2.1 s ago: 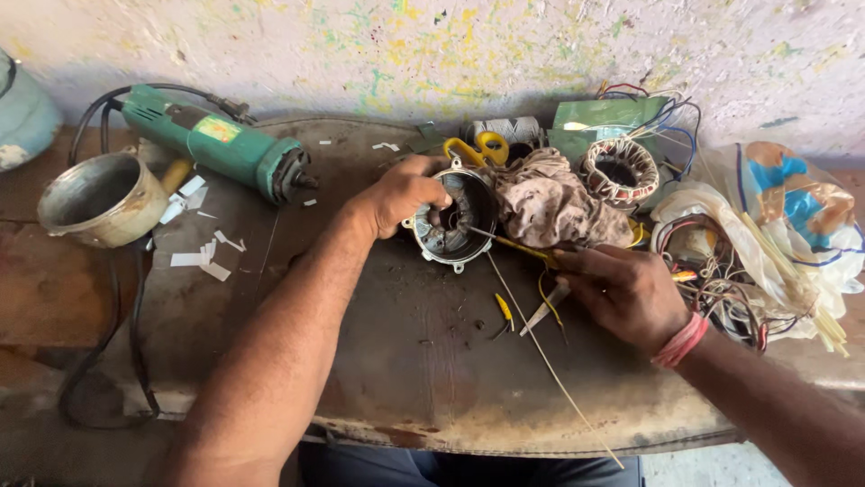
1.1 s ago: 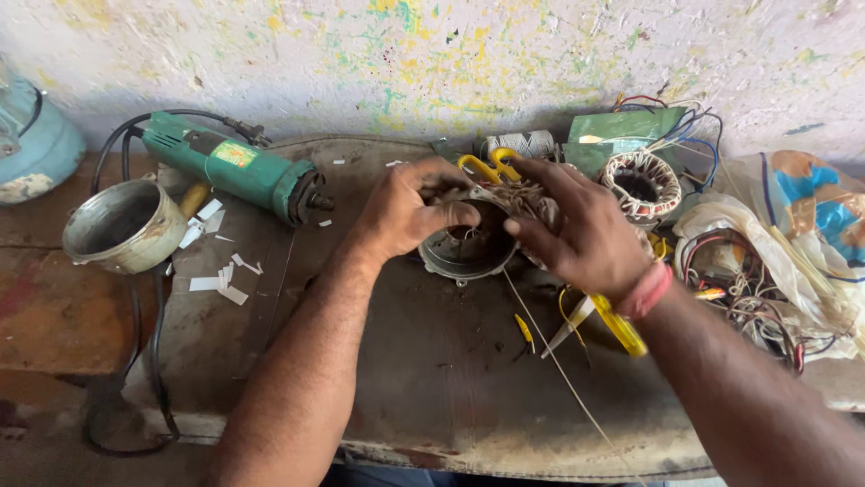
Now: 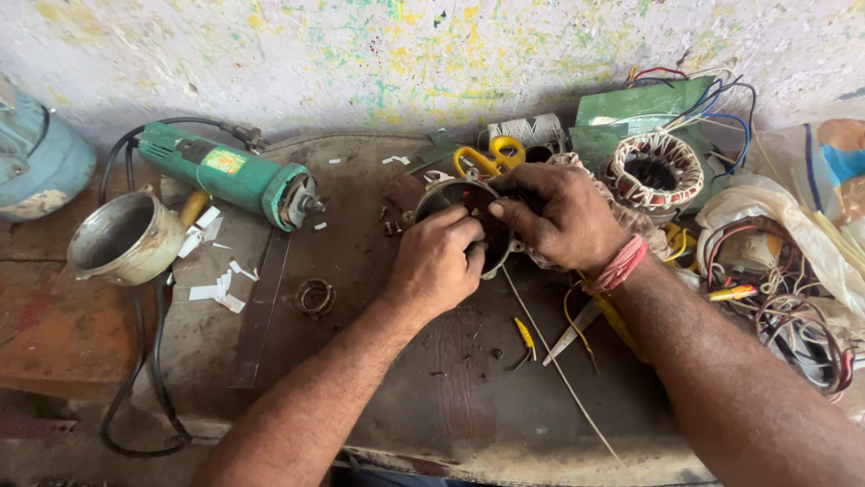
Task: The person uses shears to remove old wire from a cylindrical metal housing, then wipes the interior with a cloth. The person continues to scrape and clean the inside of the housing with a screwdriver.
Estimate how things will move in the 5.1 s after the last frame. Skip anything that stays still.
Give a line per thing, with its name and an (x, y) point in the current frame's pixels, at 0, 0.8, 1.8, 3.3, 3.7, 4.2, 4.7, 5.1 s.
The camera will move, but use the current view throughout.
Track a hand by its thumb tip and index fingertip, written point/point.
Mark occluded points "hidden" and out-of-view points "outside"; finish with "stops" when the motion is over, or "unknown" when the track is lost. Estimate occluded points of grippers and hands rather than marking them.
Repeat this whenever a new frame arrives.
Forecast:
round metal motor housing: (470, 216) (468, 220) (468, 219) (476, 221) (478, 215) (478, 217) (475, 241) (478, 231)
left hand: (481, 247)/(476, 237) (501, 290)/(477, 237) (508, 286)/(476, 240) (514, 290)/(491, 251) (518, 286)/(486, 238) (516, 282)/(488, 240) (465, 230)/(443, 186) (433, 222)/(461, 177)
right hand: (494, 211)/(504, 194) (499, 215)/(500, 193) (509, 224)/(505, 199) (513, 223)/(512, 204) (514, 221)/(512, 199) (516, 220)/(511, 199) (515, 225)/(507, 204) (544, 206)/(556, 168)

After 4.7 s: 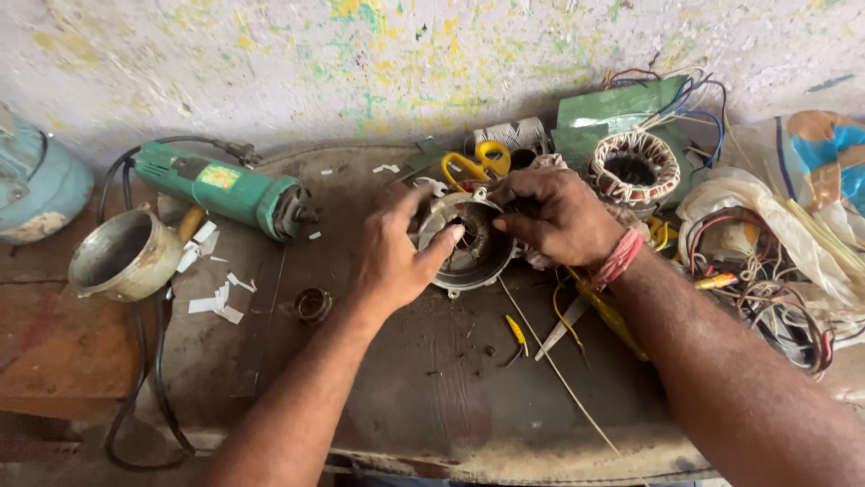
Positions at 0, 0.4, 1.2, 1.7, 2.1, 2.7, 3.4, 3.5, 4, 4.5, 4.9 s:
round metal motor housing: (465, 241) (467, 231) (464, 233) (464, 233) (462, 232) (466, 235) (468, 234) (468, 232) (458, 229) stops
yellow-handled screwdriver: (596, 303) (596, 303) (685, 292) (511, 240) (500, 233) (470, 197) (484, 193) (484, 195) (520, 273) (584, 225) (584, 226)
left hand: (455, 230)/(433, 190) (425, 223)/(450, 181) (432, 254)/(458, 190) (434, 260)/(460, 194) (432, 257)/(459, 192) (443, 221)/(463, 188) (445, 218)/(463, 184) (447, 219)/(463, 185) (439, 216)/(454, 183) (413, 198)/(435, 173) (417, 199)/(437, 169)
right hand: (502, 224)/(494, 204) (526, 203)/(536, 168) (727, 317)/(723, 279) (531, 267)/(535, 243) (541, 256)/(534, 244) (478, 180)/(456, 174) (497, 184)/(473, 183) (489, 189)/(475, 184) (566, 316)/(549, 289) (615, 296)/(595, 259) (482, 276)/(487, 247)

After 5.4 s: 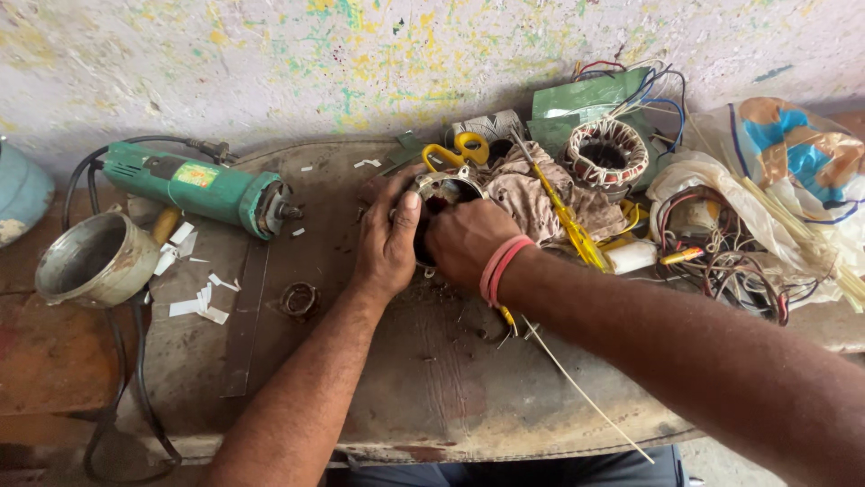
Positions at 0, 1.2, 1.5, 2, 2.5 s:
round metal motor housing: (443, 206) (444, 220) stops
yellow-handled screwdriver: (562, 212) (559, 210) (563, 219) (612, 180) (504, 224)
left hand: (413, 197)/(420, 169) (406, 199)/(416, 173) (403, 203)/(425, 180) (410, 215)/(431, 182) (412, 204)/(429, 177)
right hand: (441, 249)/(453, 254) (544, 240)/(568, 232) (585, 277)/(590, 240) (636, 226)/(636, 196) (522, 227)/(520, 212)

